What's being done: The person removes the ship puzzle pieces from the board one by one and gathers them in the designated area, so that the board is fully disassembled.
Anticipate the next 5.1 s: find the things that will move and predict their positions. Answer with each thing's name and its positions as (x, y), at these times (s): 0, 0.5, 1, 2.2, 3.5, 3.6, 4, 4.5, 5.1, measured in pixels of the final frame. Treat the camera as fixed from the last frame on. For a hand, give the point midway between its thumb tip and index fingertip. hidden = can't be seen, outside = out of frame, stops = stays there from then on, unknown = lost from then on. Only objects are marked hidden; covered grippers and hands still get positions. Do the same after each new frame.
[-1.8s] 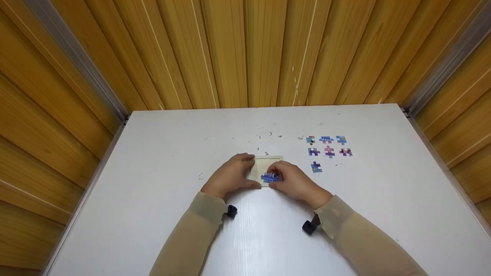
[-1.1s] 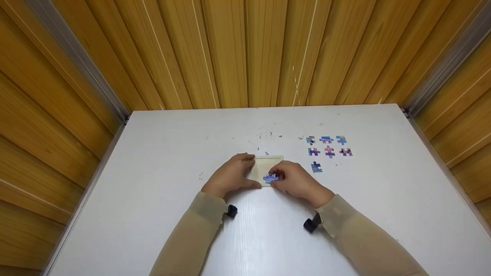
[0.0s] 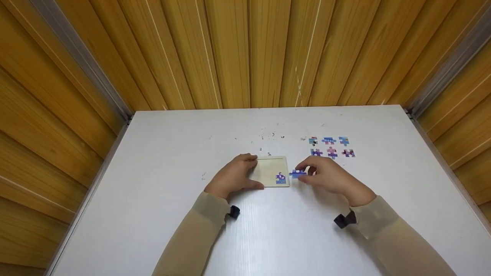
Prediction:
elongated blue puzzle piece: (298, 174) (318, 169) (330, 168) (337, 168) stops
right hand: (301, 177) (323, 174) (335, 170) (343, 171) (341, 166) (337, 165) (314, 162) (291, 158) (283, 172)

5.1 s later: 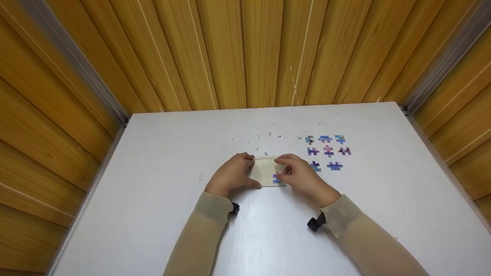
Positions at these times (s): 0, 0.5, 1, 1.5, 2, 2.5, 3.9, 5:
purple and blue corner puzzle piece: (277, 179) (278, 177) (279, 177) (278, 177) (278, 177) (279, 178) (303, 164) (343, 157)
right hand: (280, 171) (278, 178) (277, 181) (277, 181) (278, 182) (277, 182) (306, 166) (345, 156)

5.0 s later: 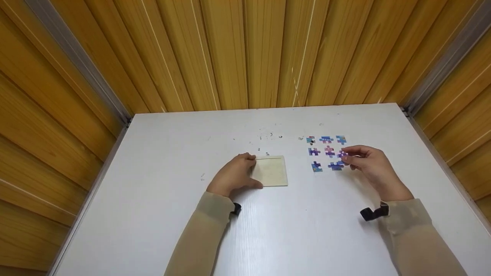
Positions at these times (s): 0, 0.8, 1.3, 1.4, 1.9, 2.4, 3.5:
purple and blue corner puzzle piece: (344, 157) (353, 159) (352, 164) stops
right hand: (346, 156) (359, 159) (356, 163) (356, 164) (358, 164) (356, 164) (358, 160)

